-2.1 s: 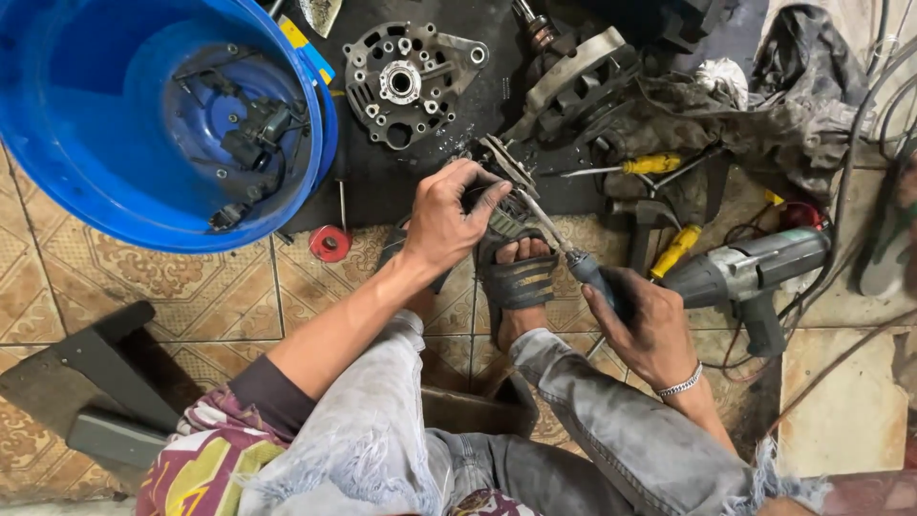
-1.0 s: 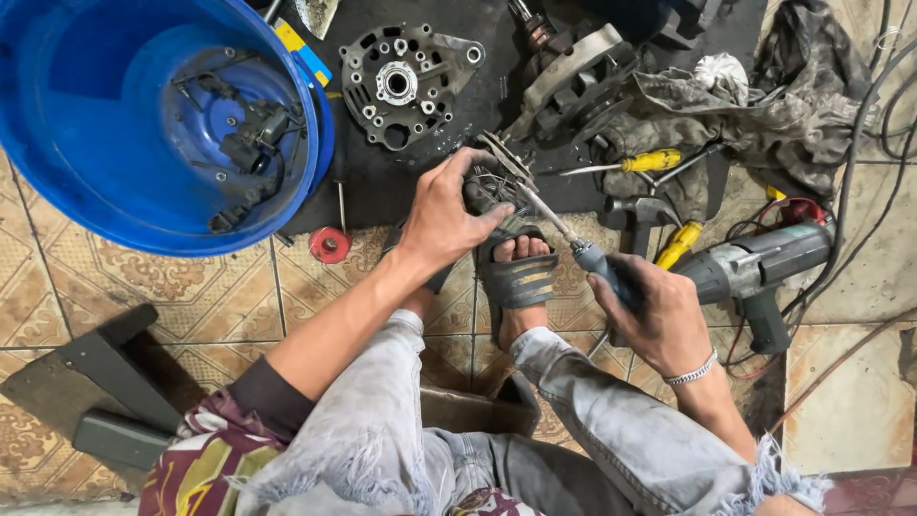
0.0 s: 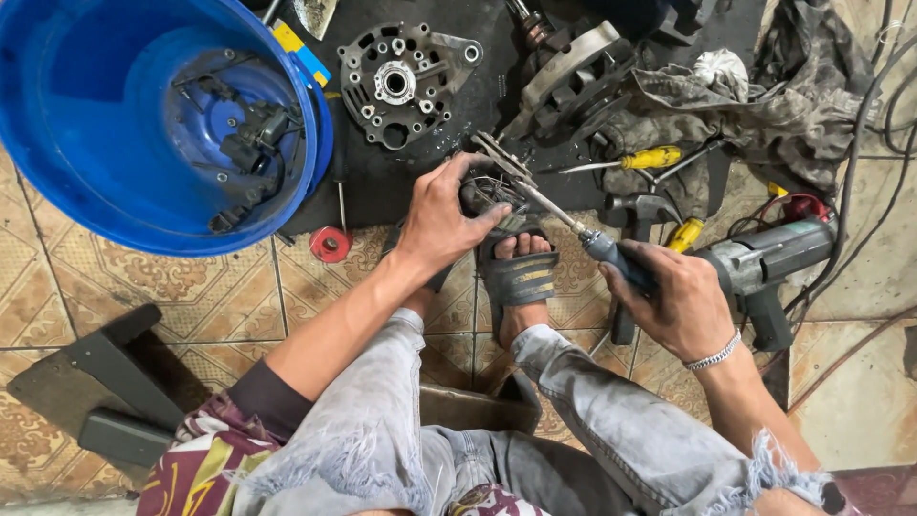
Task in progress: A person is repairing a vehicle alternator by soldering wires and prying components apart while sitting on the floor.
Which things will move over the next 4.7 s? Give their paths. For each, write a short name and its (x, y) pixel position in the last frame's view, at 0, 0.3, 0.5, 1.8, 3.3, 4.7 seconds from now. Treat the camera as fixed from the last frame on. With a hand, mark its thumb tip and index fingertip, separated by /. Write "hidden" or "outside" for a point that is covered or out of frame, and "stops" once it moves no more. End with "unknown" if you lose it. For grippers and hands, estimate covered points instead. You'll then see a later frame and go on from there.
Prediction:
soldering iron with blue-grey handle: (595, 242) (593, 241) (597, 239) (604, 215) (613, 262) (598, 281)
alternator stator with rectifier plate: (494, 188) (494, 189) (495, 190) (497, 197) (485, 188) (504, 219)
left hand: (504, 213)/(494, 166) (503, 212)/(497, 164) (503, 212)/(498, 161) (502, 218)/(500, 166) (489, 207)/(442, 161) (470, 211)/(470, 216)
right hand: (611, 273)/(619, 249) (612, 275)/(619, 247) (614, 270)/(627, 255) (633, 241)/(646, 219) (627, 293)/(635, 270) (610, 311)/(615, 292)

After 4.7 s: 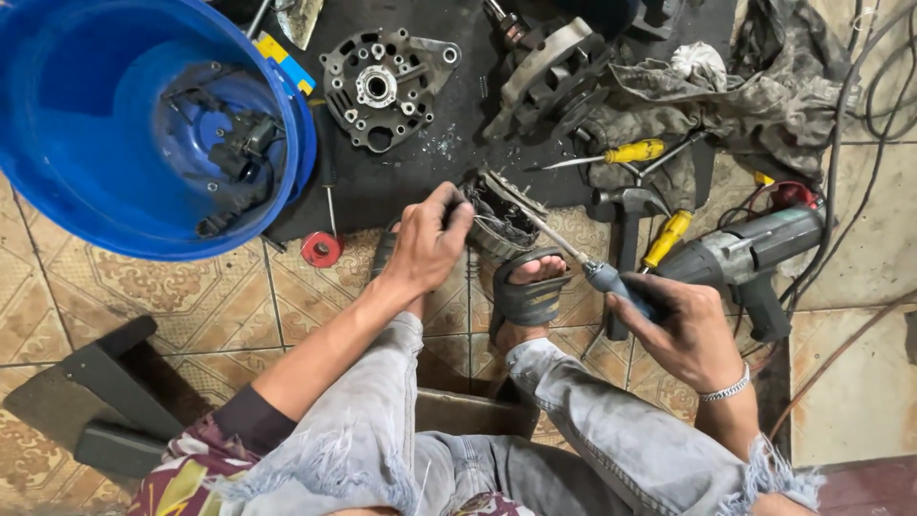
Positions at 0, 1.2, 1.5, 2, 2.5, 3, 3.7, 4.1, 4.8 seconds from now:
left hand: (468, 210)/(469, 215) (489, 216)/(485, 217) (489, 215)/(484, 216) (490, 216)/(485, 216) (491, 216)/(486, 216) (493, 216)/(488, 216) (493, 217)/(488, 217) (495, 216)/(489, 216) (482, 187)/(481, 189)

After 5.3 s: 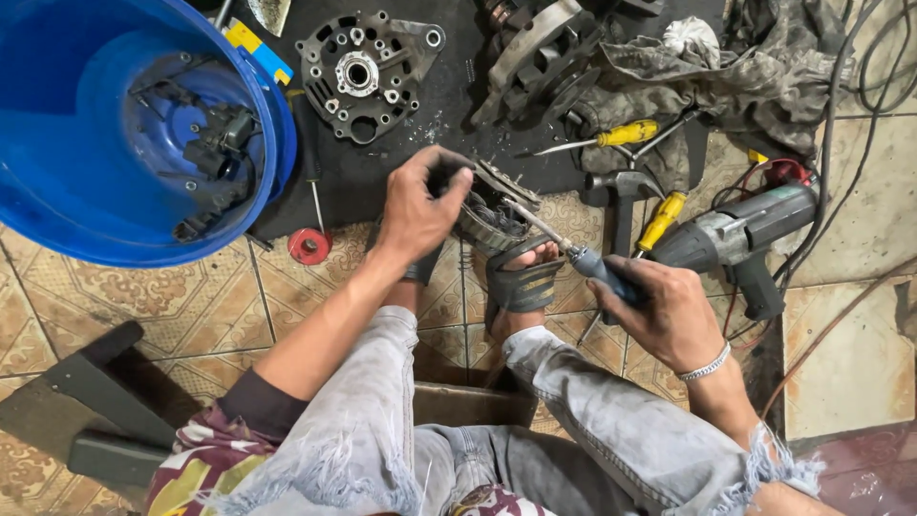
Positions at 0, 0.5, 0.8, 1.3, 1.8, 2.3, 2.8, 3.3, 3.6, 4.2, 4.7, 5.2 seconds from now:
left hand: (468, 177)/(472, 172) (482, 203)/(488, 197) (485, 202)/(489, 195) (486, 199)/(489, 191) (476, 187)/(480, 179) (493, 176)/(498, 164) (491, 178)/(492, 171) (489, 179)/(498, 172) (489, 178)/(497, 173) (489, 178)/(495, 172) (494, 178)/(497, 170) (497, 175)/(502, 166)

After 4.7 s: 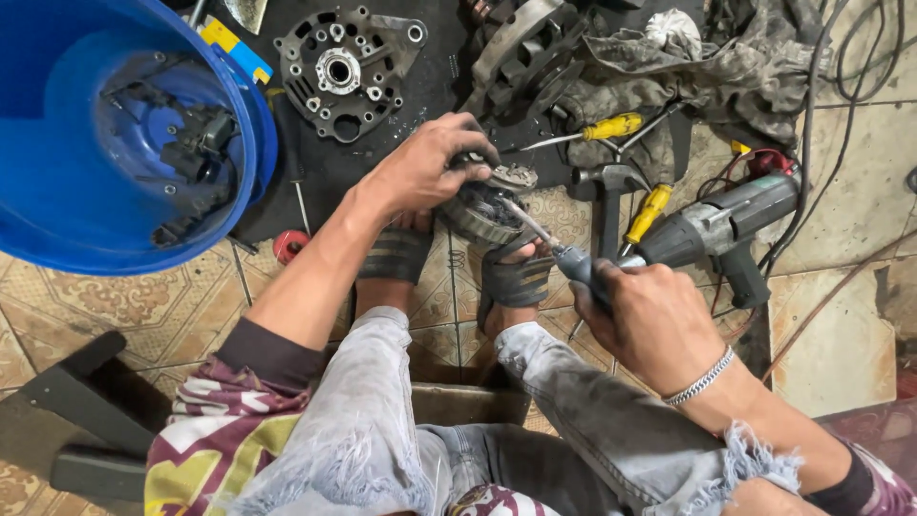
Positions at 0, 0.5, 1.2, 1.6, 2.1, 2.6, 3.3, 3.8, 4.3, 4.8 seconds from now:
soldering iron with blue-grey handle: (570, 261) (575, 264) (576, 263) (577, 261) (584, 254) (565, 231) (556, 207) (557, 202) stops
thin silver solder wire: hidden hidden hidden hidden hidden (388, 227) (424, 179) (419, 194) stops
left hand: (488, 174)/(492, 166) (492, 170)/(497, 162) (490, 175)/(493, 164) (475, 166)/(474, 151) (467, 166)/(468, 152) (454, 166)/(468, 153) (409, 212)/(410, 198) (410, 224)/(404, 228) (407, 232)/(409, 229) (407, 232)/(410, 229)
right hand: (584, 299)/(599, 277) (583, 297)/(594, 280) (588, 290)/(595, 279) (590, 290)/(594, 281) (599, 283)/(605, 263) (582, 256)/(591, 235) (585, 226)/(592, 206) (584, 222)/(588, 200) (582, 223)/(591, 206) (579, 218)/(585, 200)

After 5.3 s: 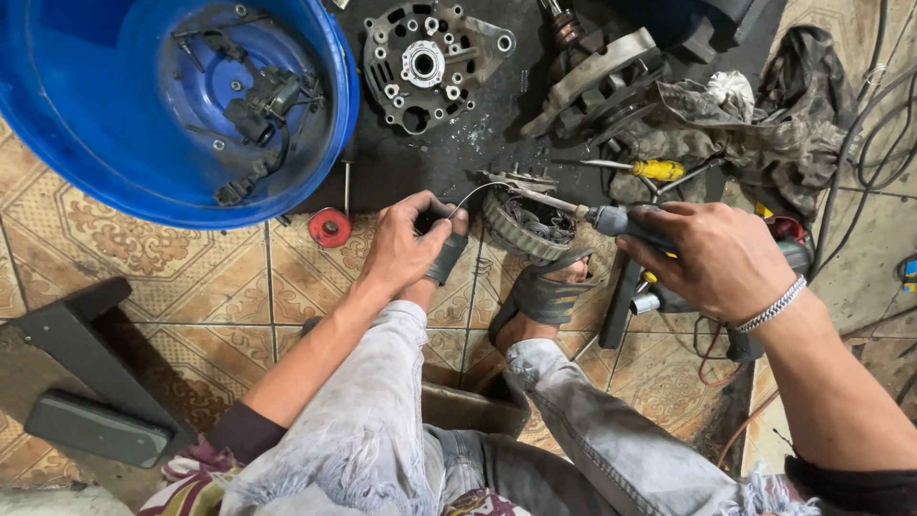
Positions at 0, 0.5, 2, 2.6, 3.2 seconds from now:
thin silver solder wire: (470, 192) (469, 191) (478, 192) (478, 194) (451, 167)
left hand: (446, 227)/(449, 223) (443, 223)/(444, 224) (447, 233)/(451, 223) (448, 235)/(453, 223) (436, 210)/(436, 199)
right hand: (631, 243)/(636, 224) (631, 243)/(637, 227) (627, 243)/(632, 227) (628, 246)/(637, 221) (624, 252)/(624, 207)

